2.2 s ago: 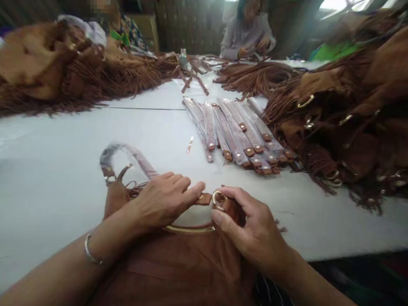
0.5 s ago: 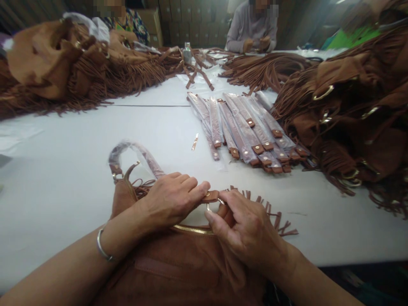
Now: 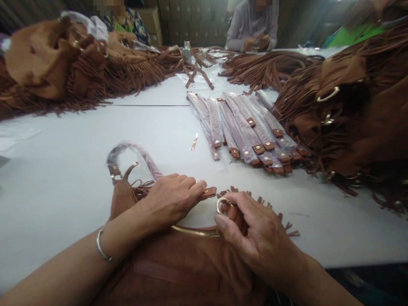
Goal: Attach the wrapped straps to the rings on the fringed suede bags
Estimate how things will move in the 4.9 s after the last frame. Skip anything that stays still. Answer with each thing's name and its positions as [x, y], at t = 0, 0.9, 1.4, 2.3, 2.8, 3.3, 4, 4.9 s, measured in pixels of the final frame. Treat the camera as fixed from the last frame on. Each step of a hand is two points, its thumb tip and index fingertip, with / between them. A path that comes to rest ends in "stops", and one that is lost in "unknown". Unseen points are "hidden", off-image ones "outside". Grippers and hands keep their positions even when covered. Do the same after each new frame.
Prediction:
brown fringed suede bag: [185, 265] [184, 265] [188, 262] [188, 260] [189, 261] [189, 259] [188, 263] [189, 280]
plastic-wrapped brown strap: [148, 161] [152, 164] [155, 162] [159, 163] [160, 163] [157, 163] [164, 164] [173, 166]
left hand: [207, 195]/[199, 191] [207, 200]/[203, 194] [208, 199]/[204, 194] [209, 201]/[205, 196] [210, 200]/[206, 197] [203, 199]/[206, 190] [209, 208]/[208, 203] [214, 212]/[213, 207]
right hand: [224, 215]/[224, 212] [216, 218]/[222, 220] [216, 218]/[223, 217] [212, 216]/[222, 216] [213, 217]/[227, 221] [212, 214]/[224, 217] [212, 217]/[223, 218] [216, 226]/[225, 225]

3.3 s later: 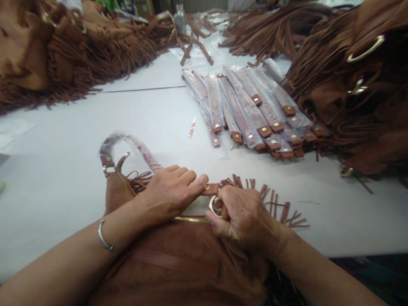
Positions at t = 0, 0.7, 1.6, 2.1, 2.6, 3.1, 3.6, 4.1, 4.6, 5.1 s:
brown fringed suede bag: [182, 258] [182, 262] [182, 279] [181, 284] outside outside [193, 303] [204, 304] outside outside
plastic-wrapped brown strap: [147, 154] [155, 155] [163, 156] [157, 159] [125, 148] [120, 158] [112, 182] [136, 175] [130, 172] [100, 187]
left hand: [201, 190]/[204, 181] [208, 200]/[207, 195] [212, 206]/[212, 199] [203, 209]/[203, 207] [198, 196]/[192, 196] [202, 206]/[193, 204] [199, 203]/[192, 207] [213, 213]/[206, 213] [201, 239]/[186, 225] [212, 267]/[186, 236]
right hand: [209, 209]/[223, 210] [209, 212]/[222, 212] [213, 222]/[225, 219] [208, 221]/[221, 218] [213, 237]/[224, 232] [214, 228]/[227, 224] [211, 213]/[224, 216] [226, 219]/[234, 217] [213, 239]/[221, 239] [212, 236]/[220, 253]

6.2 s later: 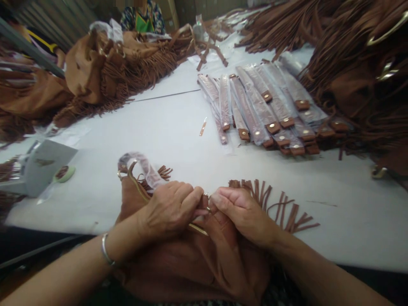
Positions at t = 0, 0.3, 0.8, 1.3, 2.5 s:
brown fringed suede bag: [194, 259] [183, 256] [185, 261] [186, 257] [190, 245]
plastic-wrapped brown strap: [150, 173] [144, 155] [140, 165] [137, 170] [152, 157]
left hand: [209, 212]/[202, 197] [197, 200]/[192, 189] [200, 205]/[198, 188] [205, 195]/[207, 175] [189, 168]/[203, 140]
right hand: [211, 195]/[221, 211] [200, 200]/[203, 215] [213, 185]/[214, 210] [219, 187]/[219, 210] [225, 174]/[219, 190]

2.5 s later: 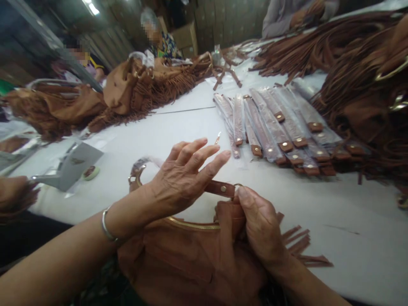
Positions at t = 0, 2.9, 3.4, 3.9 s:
brown fringed suede bag: [194, 259] [140, 131] stops
plastic-wrapped brown strap: [163, 166] [139, 104] stops
left hand: [204, 180]/[220, 157] [187, 143]/[186, 138] outside/[285, 170] [164, 178]/[164, 171]

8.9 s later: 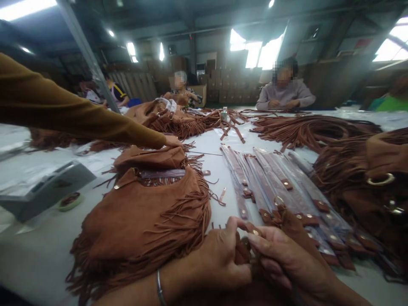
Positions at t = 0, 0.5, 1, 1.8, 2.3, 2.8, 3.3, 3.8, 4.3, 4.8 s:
brown fringed suede bag: [268, 285] [251, 243] [247, 247] outside outside outside outside outside outside outside
plastic-wrapped brown strap: [271, 251] [263, 234] [257, 222] [318, 305] [310, 302] [305, 302] outside outside outside outside
left hand: [257, 274]/[248, 232] [252, 253]/[243, 243] [236, 231]/[234, 211] [244, 240]/[243, 220] [243, 247]/[243, 220] [246, 249]/[237, 217] [246, 247]/[234, 219] [248, 258]/[241, 249] [247, 268]/[247, 261] [249, 264]/[247, 250]

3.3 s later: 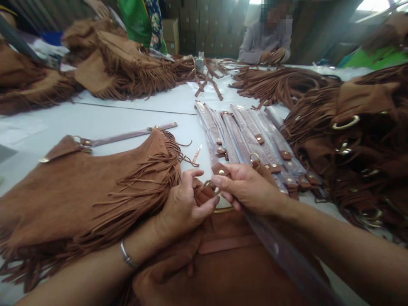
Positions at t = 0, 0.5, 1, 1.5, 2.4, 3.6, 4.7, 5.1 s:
brown fringed suede bag: [220, 263] [224, 275] [221, 281] [221, 278] [224, 284] [223, 276] [225, 274] [242, 290]
plastic-wrapped brown strap: [275, 248] [291, 275] [295, 269] [272, 279] [291, 278] [291, 272] [281, 267] [330, 289]
left hand: [216, 200]/[205, 176] [217, 209]/[211, 203] [216, 218]/[216, 212] [218, 214]/[217, 202] [218, 219]/[221, 200] [218, 205]/[209, 197] [214, 199]/[212, 195] [225, 209]/[206, 213]
right hand: [210, 181]/[220, 190] [216, 190]/[225, 199] [218, 197]/[225, 202] [227, 193]/[228, 200] [225, 199]/[231, 206] [221, 194]/[225, 199] [220, 190]/[228, 196] [250, 217]/[248, 216]

